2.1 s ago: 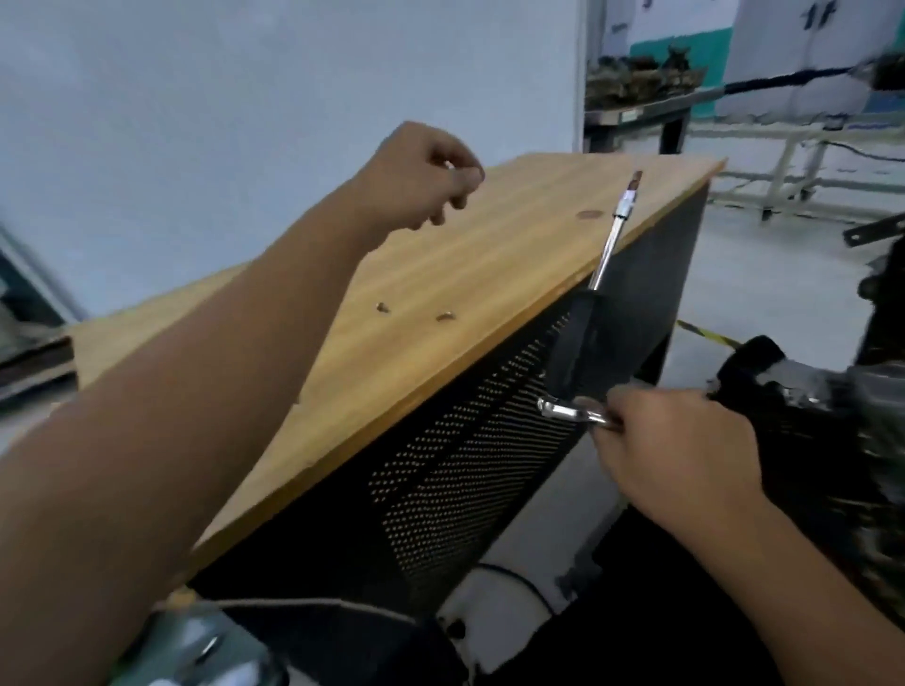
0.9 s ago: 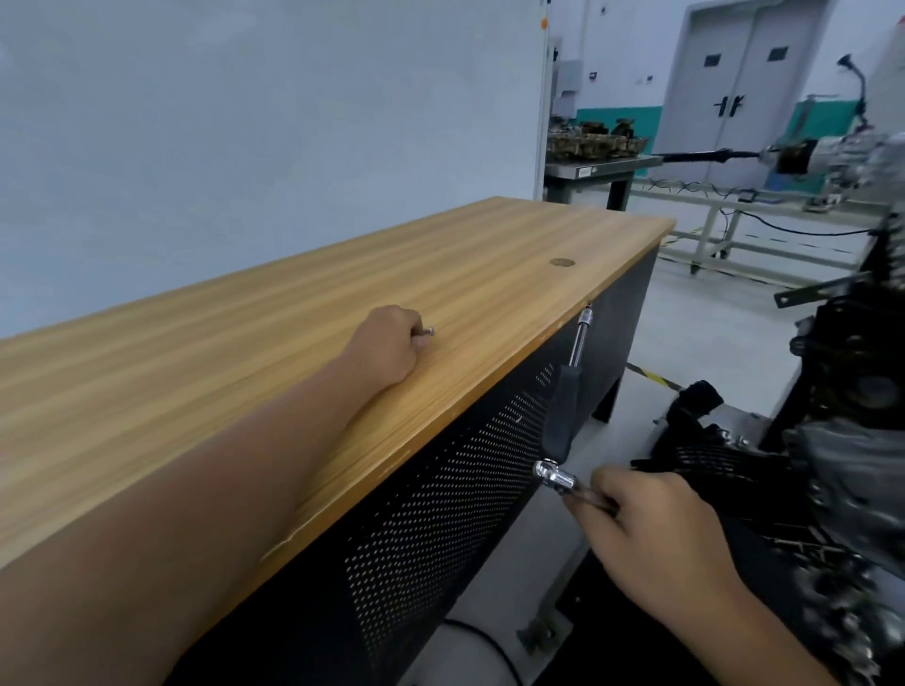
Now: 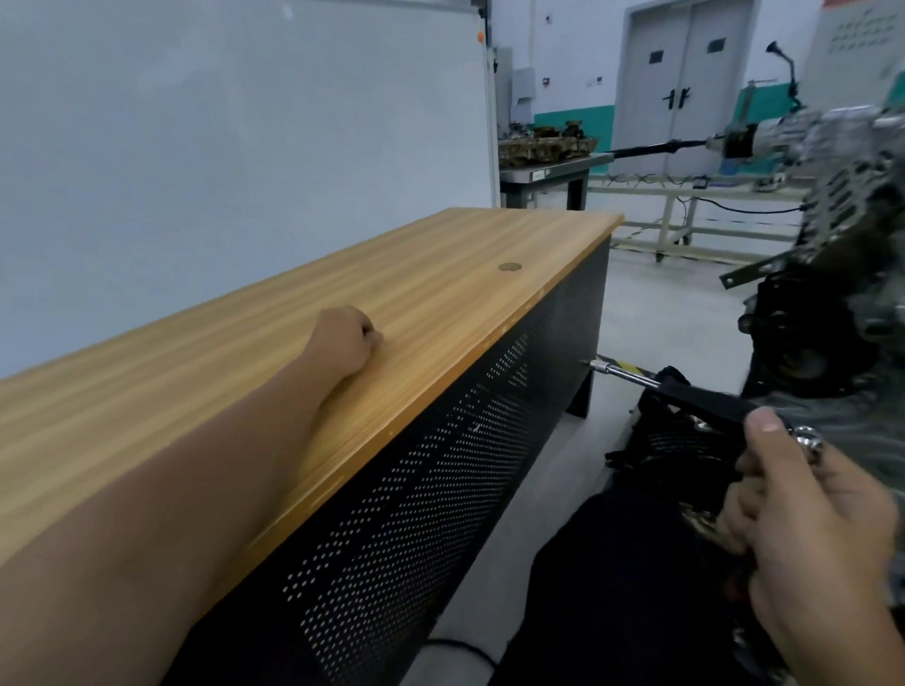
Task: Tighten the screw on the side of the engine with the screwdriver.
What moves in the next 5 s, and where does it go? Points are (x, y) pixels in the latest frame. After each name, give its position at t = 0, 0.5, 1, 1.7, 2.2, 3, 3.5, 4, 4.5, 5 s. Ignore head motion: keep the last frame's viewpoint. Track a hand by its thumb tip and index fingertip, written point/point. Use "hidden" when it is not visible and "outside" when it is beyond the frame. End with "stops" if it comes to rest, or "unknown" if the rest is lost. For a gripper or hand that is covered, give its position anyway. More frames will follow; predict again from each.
black-handled screwdriver with attached red-grip ratchet: (703, 403) (886, 436) outside outside outside outside outside outside outside outside
small metal screw: (528, 392) (742, 420) outside outside outside outside hidden hidden hidden outside
left hand: (376, 330)/(368, 334) (487, 317)/(496, 335) outside outside outside outside outside outside outside outside
right hand: (776, 412)/(754, 480) outside/(903, 503) outside outside outside outside outside outside outside outside

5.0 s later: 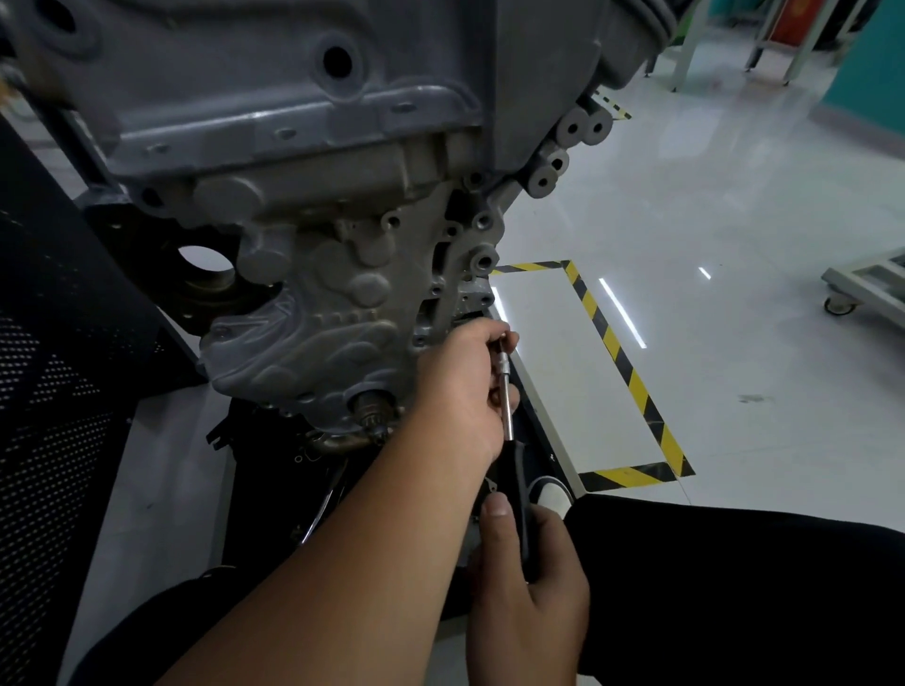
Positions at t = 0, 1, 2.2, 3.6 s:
black-handled screwdriver with attached red-grip ratchet: (513, 481) (496, 487) (503, 462) (496, 452)
small metal screw: (503, 337) hidden (451, 377) (449, 377)
left hand: (508, 342)/(511, 348) (467, 391)/(467, 392) (458, 380)/(464, 384) (463, 376)/(470, 378)
right hand: (490, 499)/(485, 512) (479, 502)/(481, 516) (488, 471)/(506, 517) (481, 460)/(487, 480)

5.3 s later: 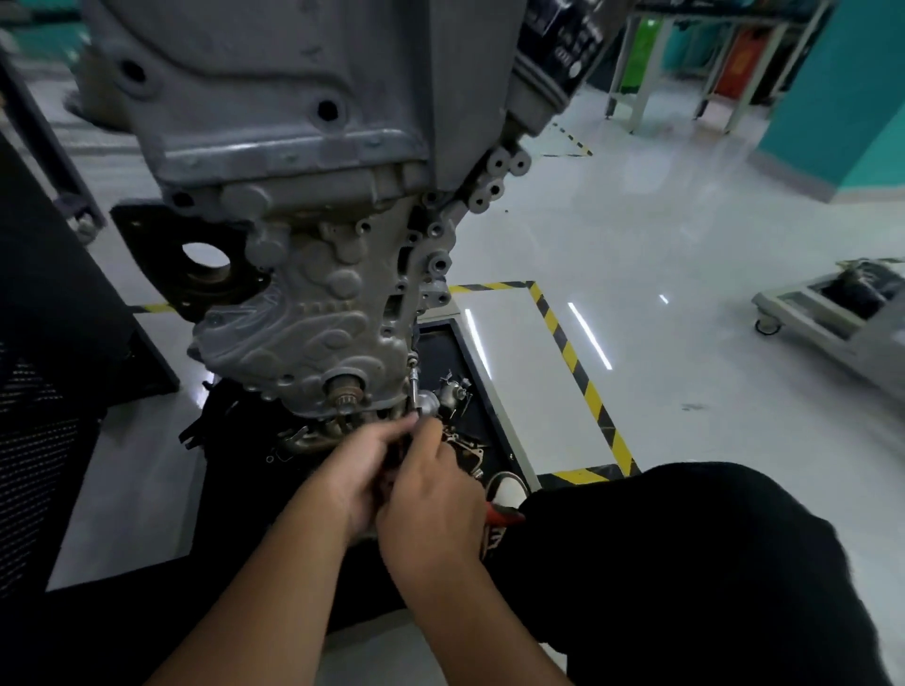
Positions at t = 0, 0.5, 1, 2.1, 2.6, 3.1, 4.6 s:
black-handled screwdriver with attached red-grip ratchet: (417, 417) (423, 444) (440, 461) (454, 458) (446, 460) stops
left hand: (428, 418)/(431, 447) (431, 415)/(448, 442) (442, 429)/(456, 450) (460, 429)/(454, 447) (461, 432)/(458, 446) (462, 431)/(458, 446) (452, 414)/(448, 438)

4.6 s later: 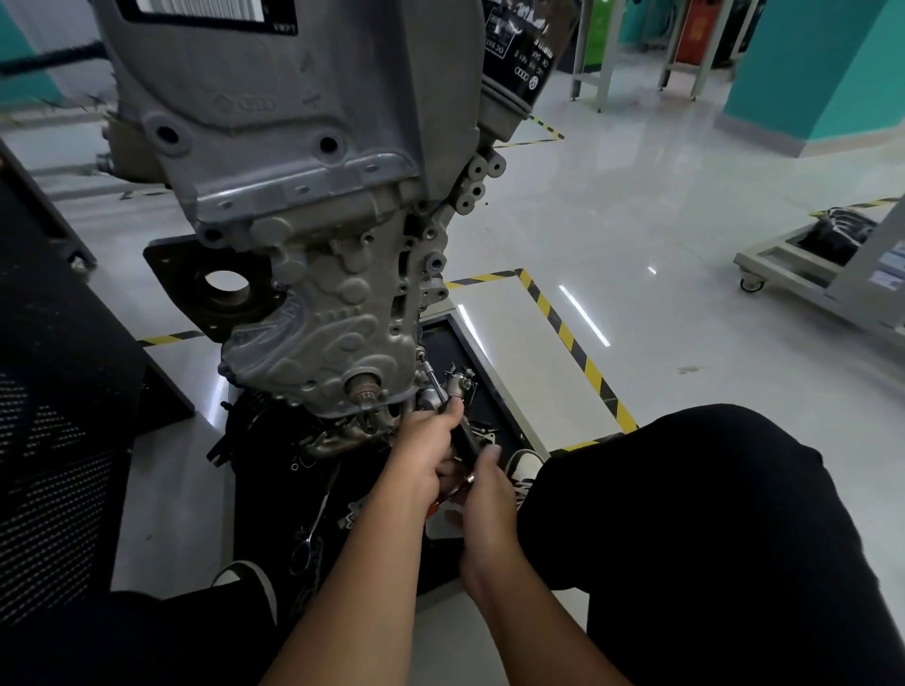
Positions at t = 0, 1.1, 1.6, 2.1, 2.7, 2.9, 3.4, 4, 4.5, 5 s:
black-handled screwdriver with attached red-grip ratchet: (462, 436) (452, 420) (458, 425) (451, 425) stops
left hand: (463, 398)/(462, 421) (388, 419)/(393, 425) (390, 475)/(394, 473) (395, 477)/(414, 470) (396, 476)/(406, 472) (397, 479)/(410, 474) (394, 461)/(406, 453) (393, 463)/(404, 454) (391, 464)/(402, 456) (403, 468)/(407, 455)
right hand: (483, 447)/(448, 461) (459, 426)/(446, 456) (470, 422)/(454, 445) (437, 432)/(439, 419) (431, 425)/(453, 397) (455, 419)/(452, 411) (430, 427)/(435, 399) (441, 415)/(454, 399) (444, 422)/(449, 412) (435, 427)/(449, 397)

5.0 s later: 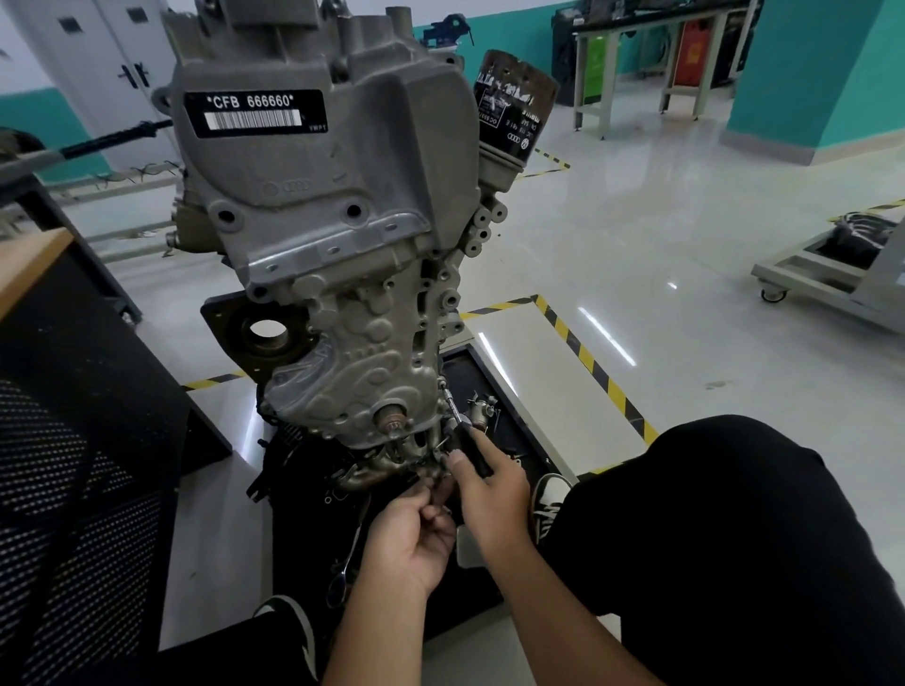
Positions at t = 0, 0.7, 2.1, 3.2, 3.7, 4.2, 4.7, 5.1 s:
black-handled screwdriver with attached red-grip ratchet: (471, 447) (480, 447) (482, 442) (503, 469) (516, 439) (535, 378) (548, 349) (557, 324)
small metal screw: hidden hidden hidden hidden (451, 420) (441, 425) (431, 368) (431, 321)
left hand: (432, 492)/(435, 480) (429, 493)/(436, 480) (438, 485)/(441, 486) (440, 421)/(442, 419) (448, 417)/(460, 413) (441, 422)/(441, 423) (428, 363)/(439, 367) (423, 307)/(432, 317)
right hand: (459, 452)/(471, 423) (464, 450)/(479, 430) (468, 445)/(481, 425) (486, 486)/(500, 460) (505, 463)/(504, 429) (552, 379)/(542, 377) (567, 360)/(555, 349) (576, 339)/(561, 320)

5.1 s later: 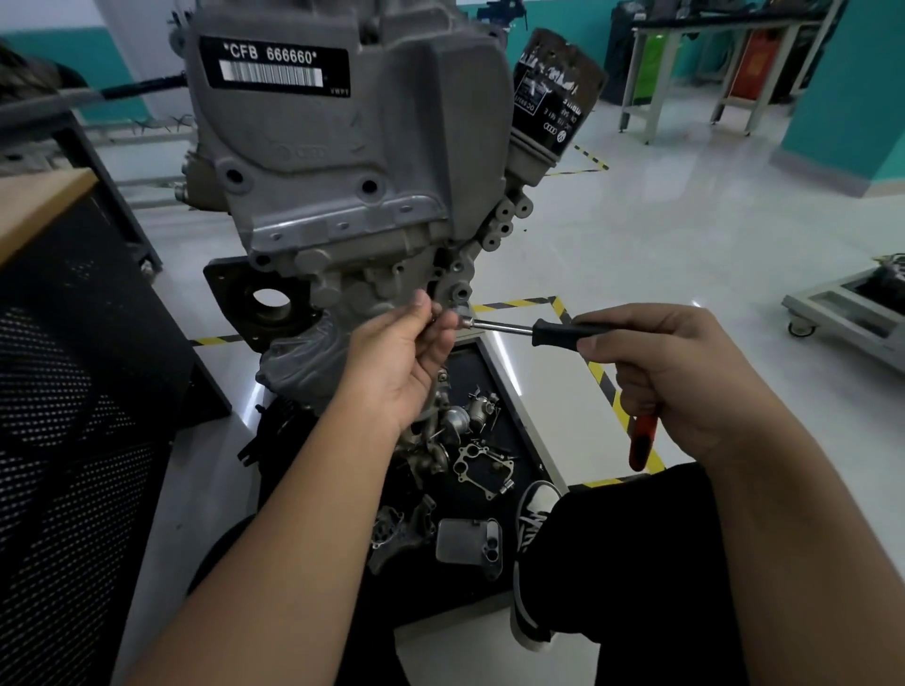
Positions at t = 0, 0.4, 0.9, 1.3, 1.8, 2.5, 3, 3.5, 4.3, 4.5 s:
black-handled screwdriver with attached red-grip ratchet: (568, 335) (578, 343) (574, 340) (495, 384) (494, 395) (505, 379) (526, 362) (511, 389) (501, 396) (508, 391)
small metal screw: (437, 313) (462, 328) (474, 313) (452, 294) (463, 300) (464, 296) (462, 286) stops
left hand: (430, 297)/(438, 309) (458, 312)/(466, 323) (473, 314)/(487, 305) (456, 295)/(472, 296) (463, 305)/(482, 306) (465, 305)/(479, 309) (517, 348)/(535, 357) (504, 366)/(514, 370) (504, 362)/(516, 372) (512, 366)/(528, 370)
right hand: (586, 353)/(573, 331) (587, 357)/(580, 324) (573, 357)/(575, 326) (479, 399)/(486, 366) (478, 412)/(493, 375) (491, 394)/(492, 364) (506, 367)/(545, 365) (515, 418)/(531, 433) (529, 395)/(526, 400) (541, 393)/(501, 392)

